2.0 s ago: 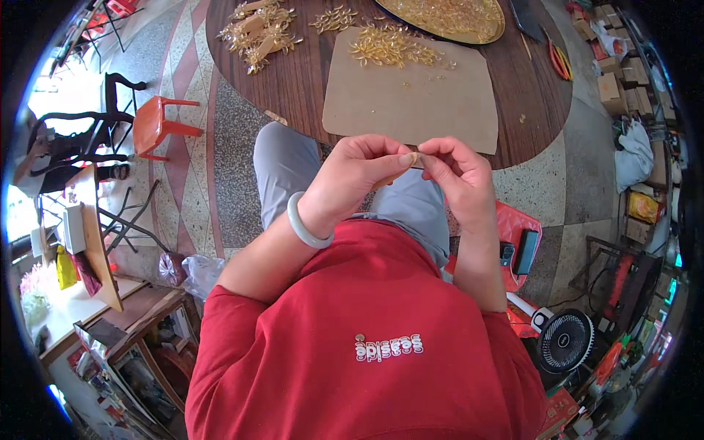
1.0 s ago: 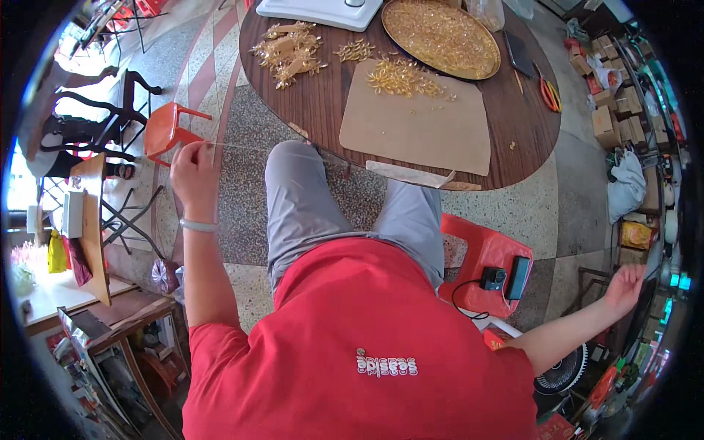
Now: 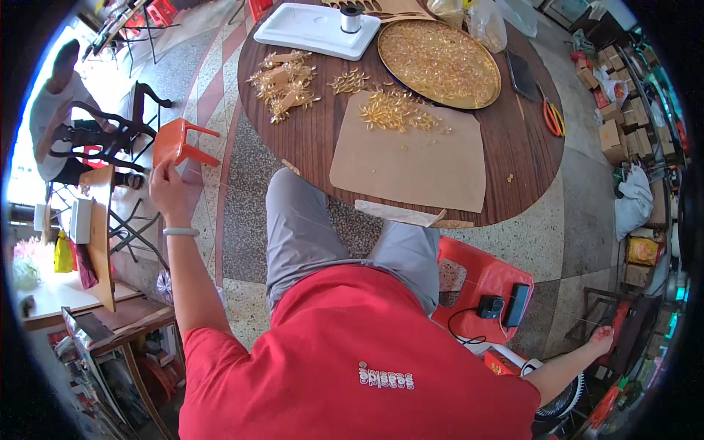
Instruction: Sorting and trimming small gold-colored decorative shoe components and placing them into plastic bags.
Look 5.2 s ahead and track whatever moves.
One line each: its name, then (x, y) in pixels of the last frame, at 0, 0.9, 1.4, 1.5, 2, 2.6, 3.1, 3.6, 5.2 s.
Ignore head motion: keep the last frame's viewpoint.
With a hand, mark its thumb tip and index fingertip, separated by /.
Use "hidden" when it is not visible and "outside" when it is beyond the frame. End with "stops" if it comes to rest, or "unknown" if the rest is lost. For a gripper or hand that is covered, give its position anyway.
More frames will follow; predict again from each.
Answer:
left hand: (169, 163)/(167, 162) (381, 147)/(382, 136) (399, 98)/(405, 85) (416, 66)/(422, 53) (466, 47)/(458, 37) (482, 43)/(481, 34) (457, 51)/(461, 46) (457, 59)/(458, 49) (452, 47)/(455, 45)
right hand: (614, 330)/(612, 327) (653, 284)/(652, 278) (587, 159)/(585, 155) (583, 156)/(581, 152) (558, 141)/(556, 140) (550, 135)/(547, 132) (548, 134)/(547, 131) (537, 129)/(536, 126) unknown

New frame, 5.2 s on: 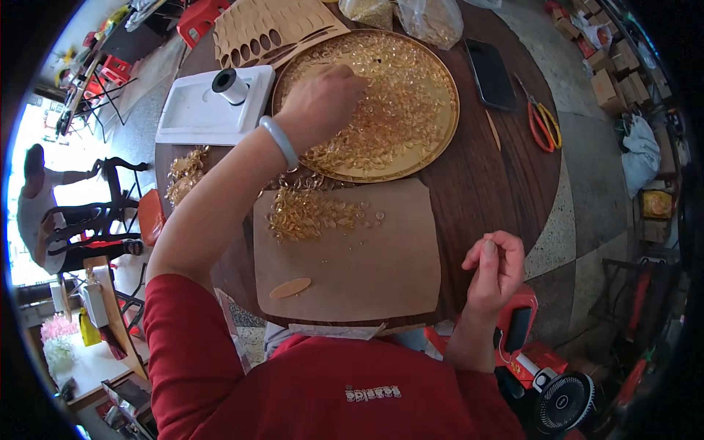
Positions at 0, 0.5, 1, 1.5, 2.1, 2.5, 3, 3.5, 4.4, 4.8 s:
needle with clear thread: hidden hidden (442, 239) (431, 223) stops
clear amber bead: hidden hidden hidden hidden hidden hidden hidden hidden (386, 209) (397, 189)
left hand: (348, 103)/(354, 93) (345, 135)/(355, 118) (325, 172)/(333, 149) (233, 259)/(232, 235) (204, 285)/(198, 266) (210, 276)/(205, 259) (208, 264)/(203, 248) unknown

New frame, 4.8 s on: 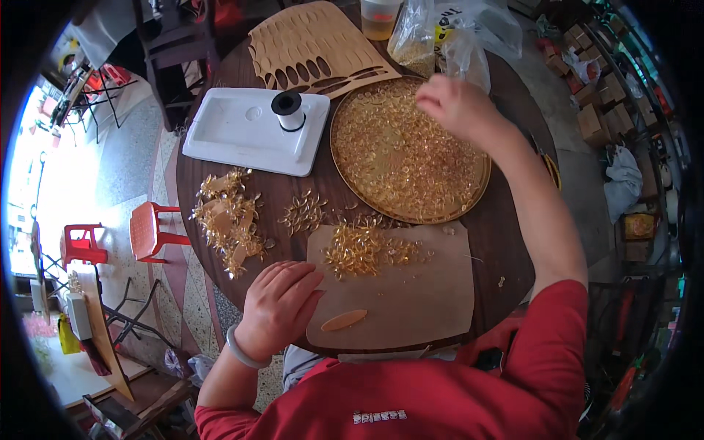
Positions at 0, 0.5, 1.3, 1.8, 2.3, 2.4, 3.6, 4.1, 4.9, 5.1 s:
white plastic bag of beads with yellow smiley: (479, 24) (479, 24) (437, 3) (469, 38) (508, 62) (521, 58) (486, 47) (486, 46) (491, 85) (489, 89)
handful of amber beads: hidden hidden hidden hidden hidden hidden (467, 44) (476, 46) (423, 156) (425, 155)
left hand: (316, 294)/(317, 278) (296, 284)/(297, 266) (376, 237)/(390, 211) (488, 20)/(456, 5) outside/(536, 5) outside/(543, 6) outside outside outside outside/(452, 0)
right hand: (423, 104)/(427, 102) outside (459, 20)/(467, 12) (494, 104)/(494, 106) (557, 83)/(555, 81) (518, 57)/(512, 52) (462, 38)/(463, 43) (472, 26)/(470, 31) (402, 134)/(396, 147) (406, 131)/(395, 144)

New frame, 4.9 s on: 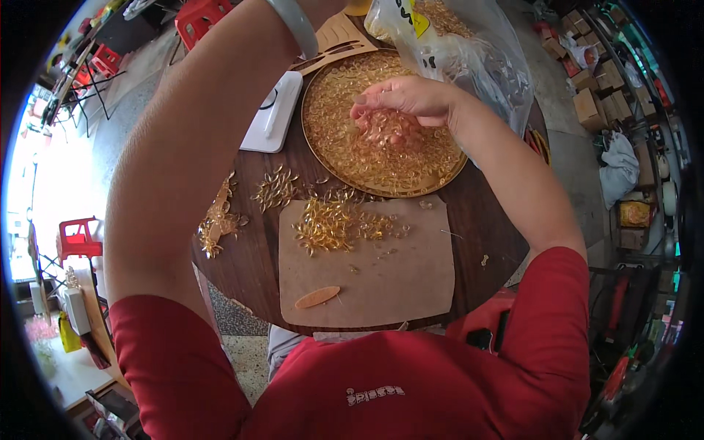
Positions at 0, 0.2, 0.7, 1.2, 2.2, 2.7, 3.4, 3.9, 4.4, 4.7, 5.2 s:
white plastic bag of beads with yellow smiley: (462, 49) (459, 55) (453, 56) (447, 59) (439, 71) (449, 81) (468, 44) (450, 41) (450, 41) (465, 38) (453, 40)
left hand: outside outside outside outside outside outside outside outside (395, 105)/(386, 103) (393, 99)/(390, 98) (373, 86)/(368, 86)
right hand: (360, 103)/(357, 118) (364, 100)/(357, 114) (371, 114)/(363, 112) (372, 145)/(367, 140) (339, 149)/(341, 143) (397, 174)/(396, 171) (436, 134)/(442, 131) (443, 30)/(440, 25) (470, 10)/(470, 4) outside (434, 22)/(439, 19)

